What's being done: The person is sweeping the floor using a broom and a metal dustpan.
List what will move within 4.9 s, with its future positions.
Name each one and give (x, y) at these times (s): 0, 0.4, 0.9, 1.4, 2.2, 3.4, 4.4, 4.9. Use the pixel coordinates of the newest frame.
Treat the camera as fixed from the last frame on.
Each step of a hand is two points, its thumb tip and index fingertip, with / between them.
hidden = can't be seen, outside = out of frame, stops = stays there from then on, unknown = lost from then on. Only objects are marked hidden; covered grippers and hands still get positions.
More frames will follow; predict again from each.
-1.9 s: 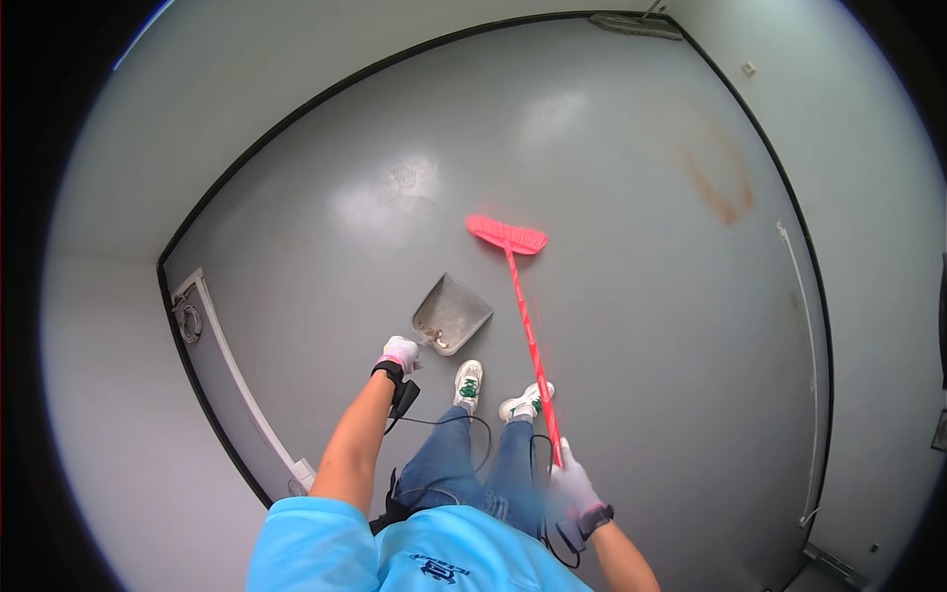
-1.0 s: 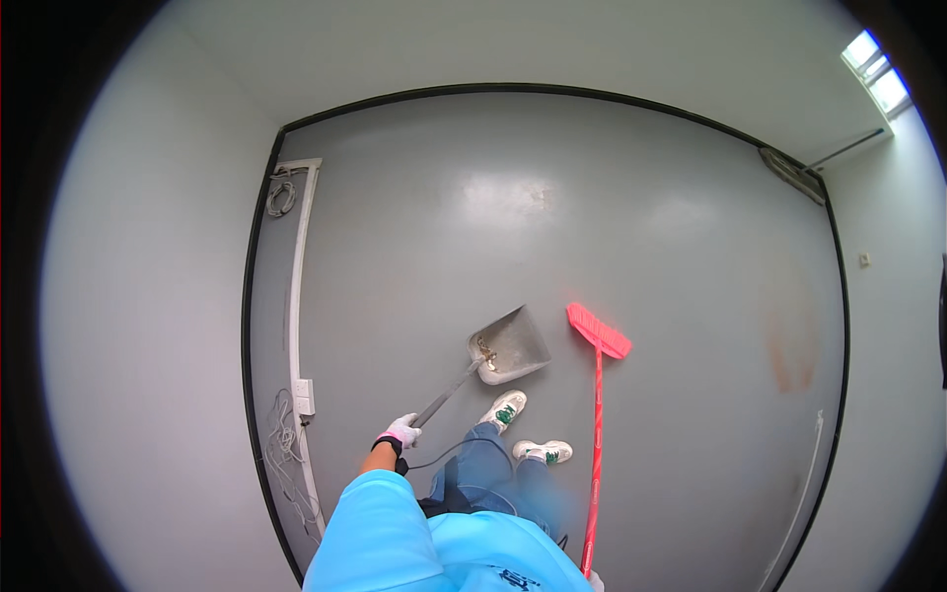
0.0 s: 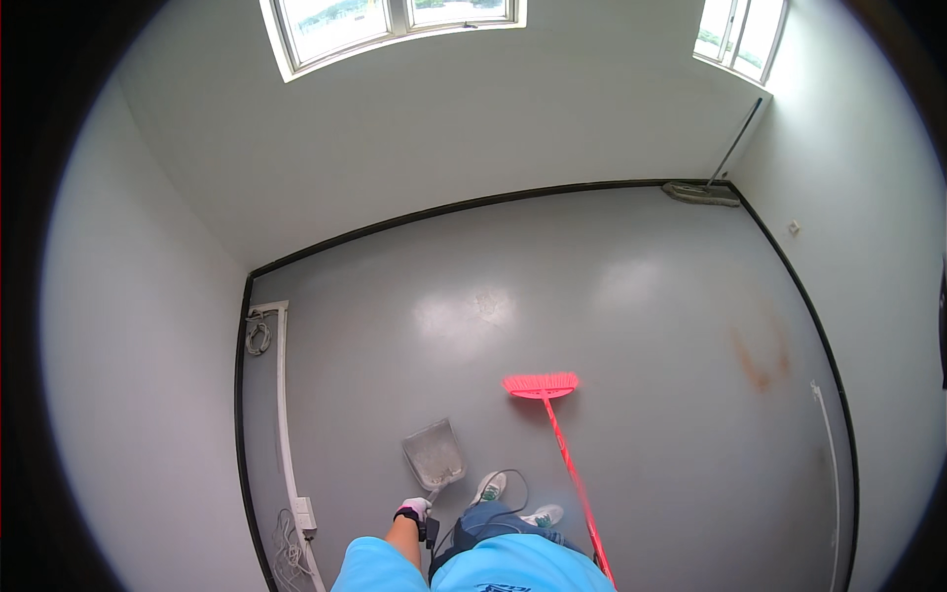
pink broom with red handle: (542, 389) (500, 335) (466, 273) (484, 183) (514, 234) (488, 200) (486, 204) (496, 236)
long-handled metal dustpan: (434, 454) (439, 445) (428, 407) (425, 379) (440, 273) (455, 260) (441, 264) (427, 273)
left hand: (428, 505)/(432, 508) (417, 486)/(417, 489) (405, 464)/(406, 466) (408, 448)/(409, 450) (397, 308)/(401, 308) (411, 271)/(414, 277) (377, 304)/(376, 305) (387, 319)/(383, 320)
right hand: outside (580, 544)/(589, 546) (565, 468)/(575, 472) (543, 272)/(552, 284) (583, 381)/(590, 399) (488, 309)/(483, 321) (436, 319)/(433, 344) (378, 405)/(375, 428)

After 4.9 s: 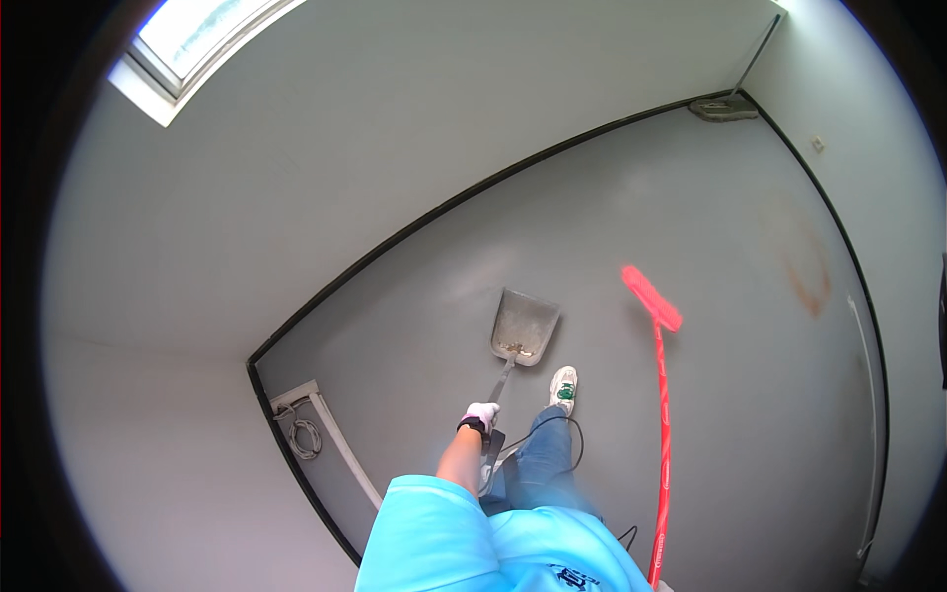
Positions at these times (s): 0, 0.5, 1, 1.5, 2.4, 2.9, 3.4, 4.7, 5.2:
pink broom with red handle: (653, 302) (442, 319) (325, 299) (506, 276) (601, 303) (573, 298) (634, 259) (758, 268) (820, 284)
long-handled metal dustpan: (524, 327) (427, 388) (366, 374) (391, 323) (470, 196) (557, 164) (585, 123) (712, 147) (735, 165)
left hand: (499, 406)/(497, 412) (411, 457)/(411, 463) (375, 432)/(372, 435) (371, 388)/(365, 392) (385, 220)/(383, 221) (478, 130)/(474, 127) (500, 90)/(497, 89) (657, 88)/(654, 87) (700, 106)/(699, 104)
right hand: (645, 589)/outside (595, 572)/(607, 572) (513, 361)/(535, 359) (655, 498)/(669, 503) outside (303, 387)/(288, 397) (374, 266)/(353, 275) (601, 212)/(576, 219) (735, 248)/(717, 252)

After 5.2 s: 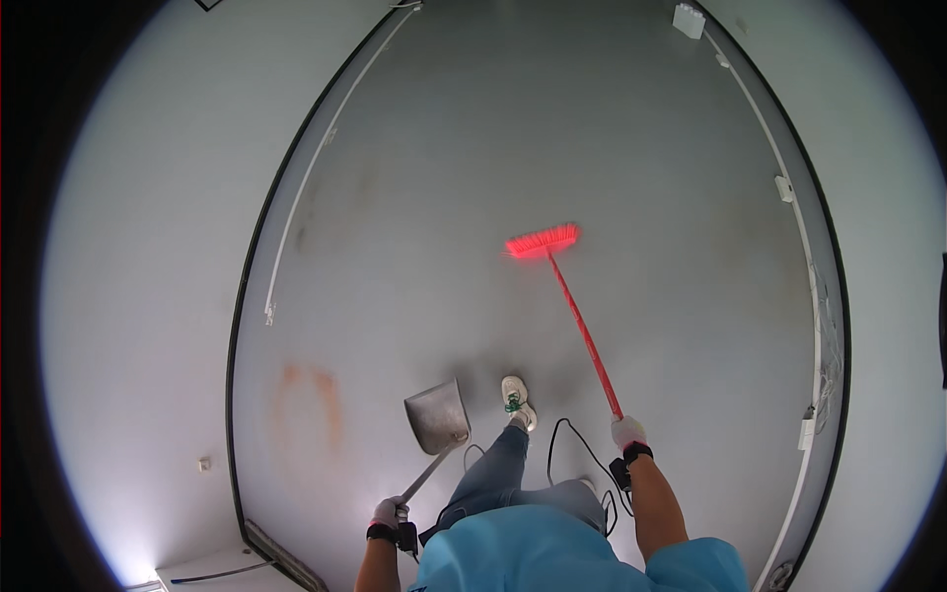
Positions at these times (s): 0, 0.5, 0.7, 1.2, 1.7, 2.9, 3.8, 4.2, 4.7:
pink broom with red handle: (545, 244) (544, 256) (539, 232) (520, 124) (535, 156) (570, 146) (506, 75) (512, 85) (500, 54)
long-handled metal dustpan: (438, 416) (406, 342) (409, 317) (397, 269) (398, 211) (441, 126) (433, 112) (433, 115) (426, 119)
left hand: (401, 497)/(399, 499) (375, 424)/(375, 428) (374, 399)/(374, 402) (358, 332)/(355, 334) (356, 261)/(352, 262) (396, 163)/(394, 164) (396, 145)/(395, 145) (394, 145)/(393, 145) (396, 155)/(394, 155)
right hand: (612, 417)/(618, 429) (594, 477)/(600, 493) (589, 438)/(595, 455) (556, 246)/(563, 267) (554, 320)/(560, 344) (640, 266)/(650, 291) (606, 143)/(617, 156) (583, 166)/(592, 181) (562, 124)/(563, 136)

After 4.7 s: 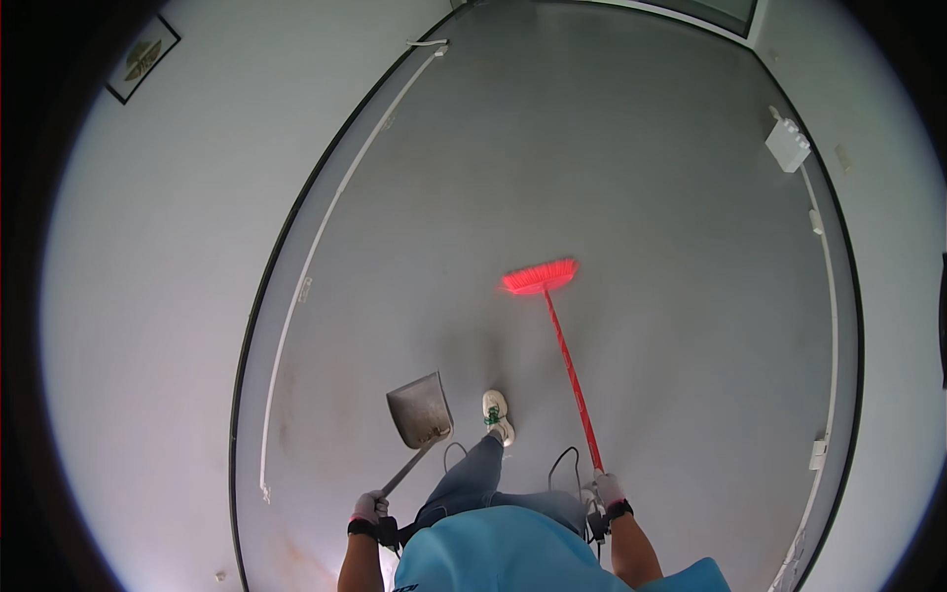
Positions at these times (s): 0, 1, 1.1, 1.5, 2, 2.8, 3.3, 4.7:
pink broom with red handle: (542, 280) (529, 209) (522, 186) (524, 203) (512, 156) (505, 125) (501, 62) (490, 54)
long-handled metal dustpan: (420, 410) (412, 365) (408, 347) (402, 293) (406, 270) (394, 196) (405, 151) (407, 97)
left hand: (381, 490)/(378, 494) (374, 433)/(373, 436) (374, 425)/(372, 428) (365, 371)/(362, 376) (363, 323)/(359, 324) (361, 239)/(358, 238) (364, 182)/(362, 182) (380, 112)/(379, 112)
right hand: (596, 470)/(593, 484) (577, 369)/(576, 389) (576, 323)/(578, 342) (583, 371)/(581, 389) (554, 293)/(553, 311) (534, 230)/(530, 244) (522, 118)/(521, 125) (502, 86)/(499, 92)

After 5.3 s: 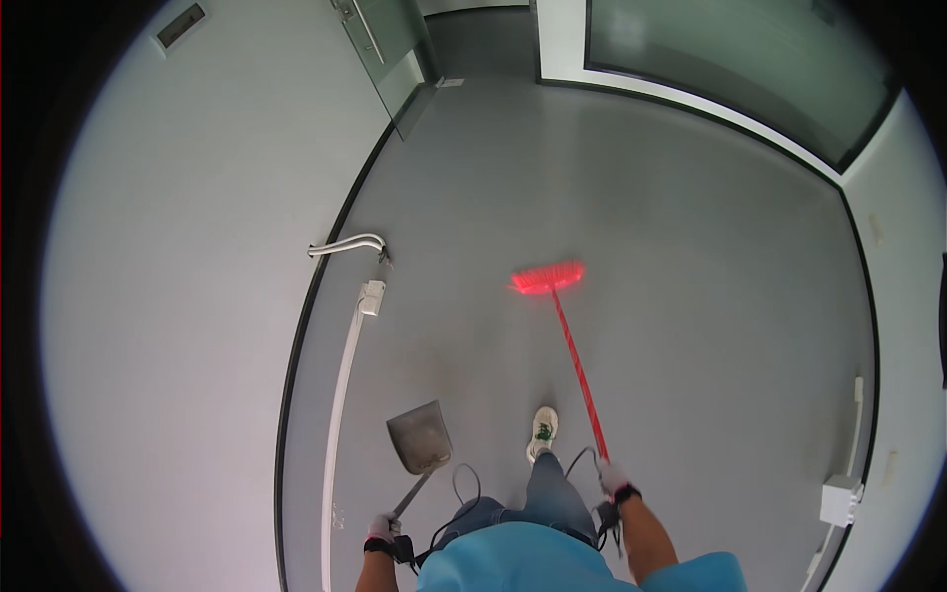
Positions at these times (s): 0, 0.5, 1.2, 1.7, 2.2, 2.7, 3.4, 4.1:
pink broom with red handle: (549, 280) (555, 266) (515, 180) (517, 194) (513, 175) (491, 153) (436, 202) (466, 175)
long-handled metal dustpan: (420, 437) (433, 372) (437, 315) (445, 287) (447, 281) (457, 268) (460, 272) (499, 277)
left hand: (393, 512)/(391, 515) (404, 451)/(403, 458) (413, 351)/(414, 356) (438, 317)/(441, 320) (457, 295)/(460, 296) (486, 286)/(490, 286) (512, 276)/(516, 274) (545, 260)/(546, 257)
right hand: (601, 455)/(599, 475) (640, 472)/(637, 491) (602, 309)/(604, 324) (600, 322)/(601, 331) (630, 260)/(638, 272) (610, 211)/(620, 217) (562, 152)/(569, 150) (573, 98)/(577, 97)

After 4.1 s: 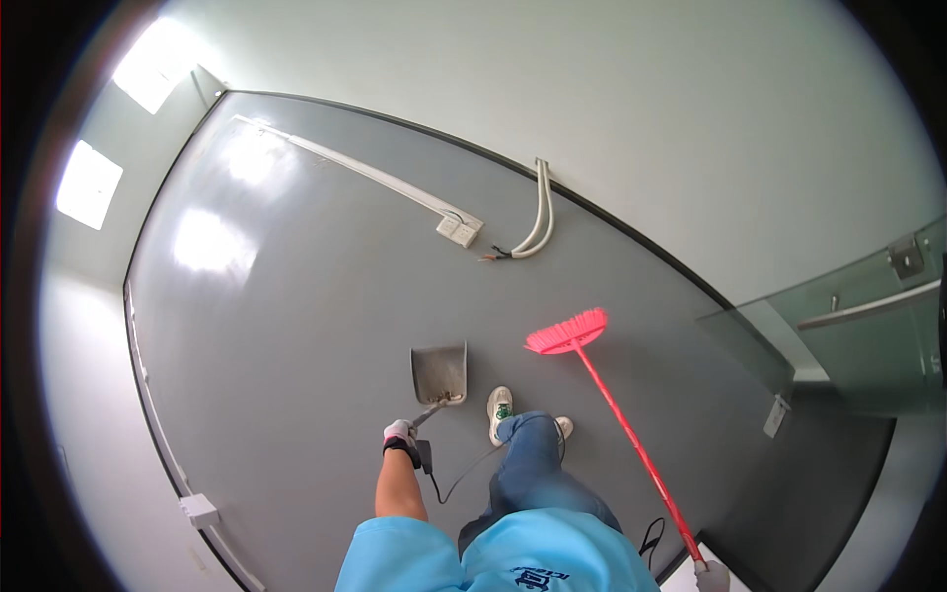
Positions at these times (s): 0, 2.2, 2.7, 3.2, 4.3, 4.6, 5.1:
pink broom with red handle: (570, 334) hidden (595, 330) (519, 238) (533, 214) (559, 218) (598, 319)
long-handled metal dustpan: (440, 374) (430, 403) stops
pair of white corrugated pipes: (543, 219) (547, 257) (527, 239) (502, 202) (498, 219) stops
left hand: (409, 423)/(412, 425) (512, 278)/(510, 270) (483, 254)/(482, 252) (471, 175)/(470, 175) (421, 214)/(427, 209) (406, 290)/(414, 278) (450, 410)/(451, 384)

